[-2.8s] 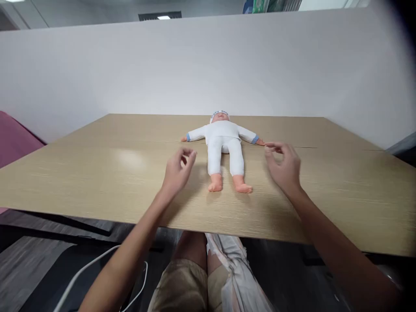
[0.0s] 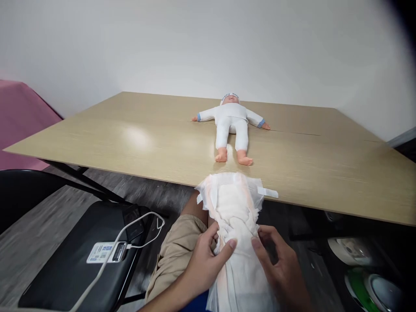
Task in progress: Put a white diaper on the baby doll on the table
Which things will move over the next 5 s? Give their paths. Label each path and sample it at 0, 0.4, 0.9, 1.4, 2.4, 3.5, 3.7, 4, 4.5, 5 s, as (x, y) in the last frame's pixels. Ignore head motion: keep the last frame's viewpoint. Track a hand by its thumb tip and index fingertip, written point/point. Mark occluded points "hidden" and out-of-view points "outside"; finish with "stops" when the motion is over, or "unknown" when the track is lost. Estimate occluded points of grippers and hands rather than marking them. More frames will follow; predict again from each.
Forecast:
white diaper: (237, 236) (235, 235) (233, 230) (225, 187) (230, 192) (229, 151) (228, 146) (229, 142) stops
baby doll in white outfit: (231, 119) (231, 119) (231, 119) (231, 119) (230, 117) (228, 107) (229, 111) (230, 113) (229, 116) (230, 117)
left hand: (236, 239)/(235, 226) (235, 239)/(233, 221) (231, 239)/(225, 238) (208, 171)/(205, 172) (237, 151)/(243, 151) (248, 104)/(252, 97) (248, 114)/(250, 106) (245, 129)/(249, 119) (210, 152)/(219, 142) (206, 151)/(220, 144)
right hand: (252, 238)/(254, 234) (243, 212)/(244, 200) (221, 197)/(219, 179) (222, 186)/(220, 171) (225, 183)/(222, 167) unknown

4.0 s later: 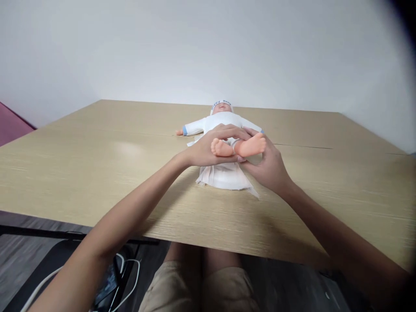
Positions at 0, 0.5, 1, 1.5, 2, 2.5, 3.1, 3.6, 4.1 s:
white diaper: (225, 173) (225, 173) (225, 173) (225, 173) (227, 172) (227, 165) (231, 139) (225, 137) (224, 150)
baby doll in white outfit: (224, 129) (222, 132) (223, 134) (224, 146) stops
left hand: (247, 163)/(252, 146) (200, 183)/(212, 169) (196, 180)/(214, 172) (192, 176)/(214, 173) (216, 184)/(216, 169) (211, 172)/(214, 166) (218, 126)/(213, 132) (215, 119)/(214, 125) unknown
right hand: (237, 154)/(241, 134) (255, 174)/(243, 174) (256, 174)/(243, 174) (257, 171)/(245, 171) (248, 184)/(242, 169) (246, 178)/(238, 168) (247, 128)/(246, 135) unknown

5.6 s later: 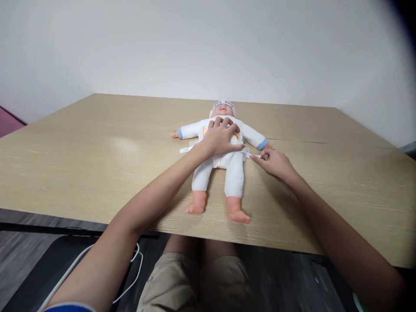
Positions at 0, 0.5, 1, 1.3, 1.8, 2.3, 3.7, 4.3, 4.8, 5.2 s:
left hand: (242, 147)/(237, 132) (242, 147)/(234, 130) (238, 148)/(235, 127) (208, 137)/(206, 125) (193, 150)/(187, 148) (189, 142)/(181, 147) (195, 130)/(187, 138) (214, 125)/(208, 133) (211, 127)/(209, 120) (210, 132)/(209, 129)
right hand: (250, 156)/(261, 161) (236, 128)/(247, 138) (238, 142)/(231, 134) (237, 148)/(229, 132) (238, 146)/(230, 133) (205, 137)/(204, 132) (193, 141)/(203, 143) (213, 134)/(220, 135) (215, 129)/(223, 133) (218, 128)/(226, 132)

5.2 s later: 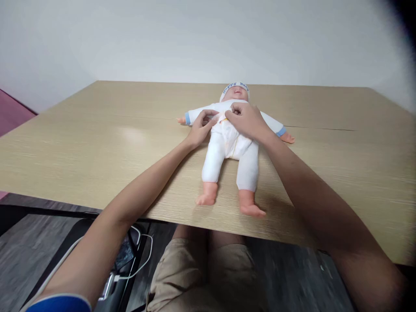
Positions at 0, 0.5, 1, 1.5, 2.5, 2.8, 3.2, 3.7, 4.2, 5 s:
left hand: (219, 117)/(217, 115) (218, 118)/(213, 116) (222, 126)/(232, 118) (221, 126)/(233, 118) (228, 166)/(218, 171) (230, 159)/(223, 154) (233, 159)/(223, 157) (230, 156)/(224, 156) (232, 158)/(224, 156) (229, 154)/(218, 139)
right hand: (228, 114)/(238, 118) (234, 116)/(235, 113) (258, 128)/(261, 123) (252, 130)/(247, 124) (245, 164)/(245, 165) (239, 159)/(250, 162) (241, 159)/(248, 161) (239, 163)/(242, 157) (236, 165)/(241, 155) (246, 152)/(254, 145)

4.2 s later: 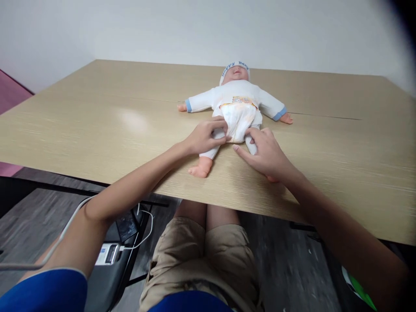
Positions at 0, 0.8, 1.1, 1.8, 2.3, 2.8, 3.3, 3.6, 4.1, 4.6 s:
left hand: (231, 139)/(224, 138) (229, 135)/(219, 121) (229, 136)/(218, 123) (231, 133)/(222, 132) (231, 132)/(224, 134) (230, 131)/(225, 131) (234, 131)/(225, 129) (234, 131)/(228, 129) stops
right hand: (235, 147)/(241, 139) (246, 134)/(255, 129) (245, 133)/(254, 131) (241, 131)/(247, 138) (242, 131)/(249, 139) (243, 132)/(249, 139) (243, 133)/(248, 138) (244, 134)/(248, 138) (244, 133)/(247, 137) (240, 133)/(246, 140)

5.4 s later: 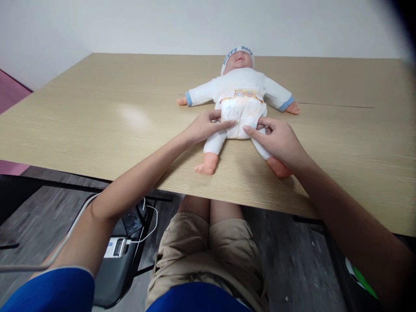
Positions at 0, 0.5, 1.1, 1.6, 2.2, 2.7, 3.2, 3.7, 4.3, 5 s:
baby doll in white outfit: (240, 99) (240, 99) (240, 99) (240, 99) (240, 99) (240, 99) (240, 99) (241, 97) (282, 176) outside
left hand: (239, 121)/(233, 125) (240, 121)/(235, 124) (240, 119)/(234, 124) (240, 114)/(230, 124) (237, 110)/(232, 121) (233, 112)/(221, 122) (216, 101)/(203, 99) (212, 101)/(205, 90) (211, 175)/(191, 156) outside
right hand: (244, 127)/(249, 132) (243, 124)/(243, 124) (245, 125)/(243, 122) (245, 125)/(245, 123) (249, 126)/(252, 130) (256, 126)/(258, 124) (273, 112)/(287, 96) (264, 101)/(277, 91) (293, 137)/(297, 126) (270, 270)/(262, 245)

